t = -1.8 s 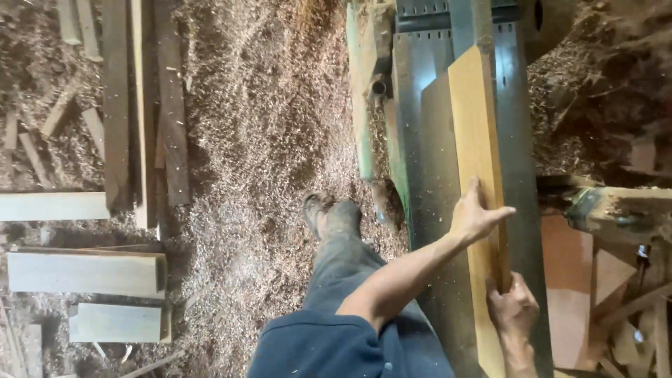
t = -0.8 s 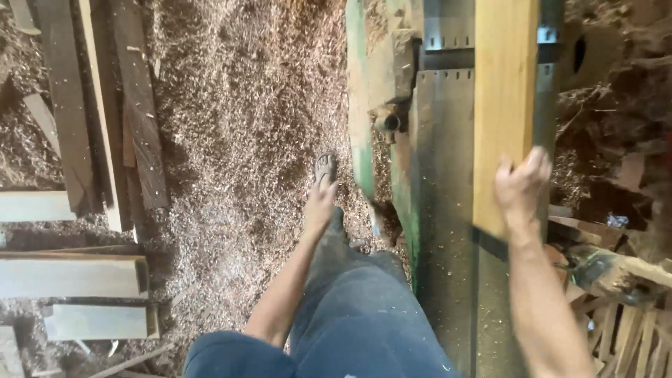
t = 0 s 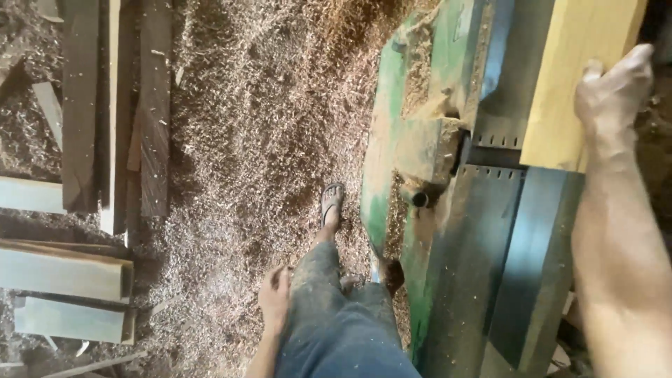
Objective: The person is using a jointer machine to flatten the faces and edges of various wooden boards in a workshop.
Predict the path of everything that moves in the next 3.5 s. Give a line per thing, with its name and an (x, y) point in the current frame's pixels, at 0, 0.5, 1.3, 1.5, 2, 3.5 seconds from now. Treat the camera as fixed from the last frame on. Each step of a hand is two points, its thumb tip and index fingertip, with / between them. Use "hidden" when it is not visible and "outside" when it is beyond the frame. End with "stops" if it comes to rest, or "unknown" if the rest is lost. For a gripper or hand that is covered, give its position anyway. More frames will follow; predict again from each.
yellow wooden board: (588, 37) (539, 252) (532, 269) (539, 235) (561, 113) (519, 293)
left hand: (288, 273)/(287, 266) (572, 346)/(528, 277) (566, 359)/(524, 292) (579, 305)/(535, 242) (305, 251)/(287, 244) outside/(516, 339)
right hand: (600, 63)/(624, 59) (512, 365)/(527, 366) outside (515, 338)/(528, 346) (567, 134)/(595, 132) outside

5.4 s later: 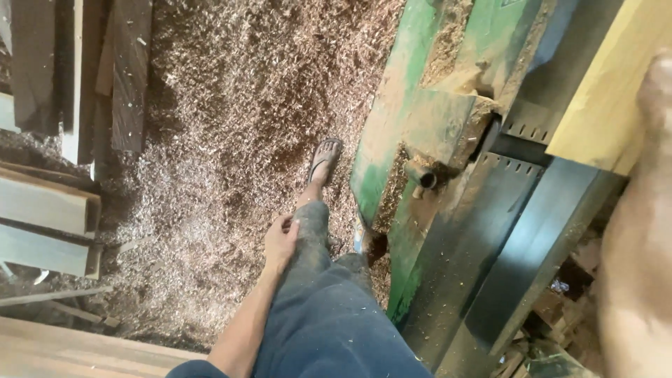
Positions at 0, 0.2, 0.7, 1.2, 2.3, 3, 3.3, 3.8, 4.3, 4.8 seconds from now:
yellow wooden board: (625, 58) (616, 99) (514, 276) (502, 285) (586, 172) (605, 120) (652, 26) (559, 17) (265, 222) (94, 277)
left hand: (297, 221)/(295, 215) (370, 220)/(372, 207) (528, 352)/(504, 291) outside/(484, 327) (641, 196)/(585, 139) (311, 178)/(302, 180) (283, 195)/(280, 206) (315, 202)/(321, 192) (248, 274)/(249, 258) (108, 324)/(114, 306)
right hand: (656, 66)/(652, 64) (607, 154)/(630, 150) (466, 377)/(478, 376) outside (521, 264)/(541, 271) (607, 144)/(638, 139) (644, 75)/outside (538, 139)/(549, 132) (326, 226)/(320, 213) (128, 275)/(149, 268)

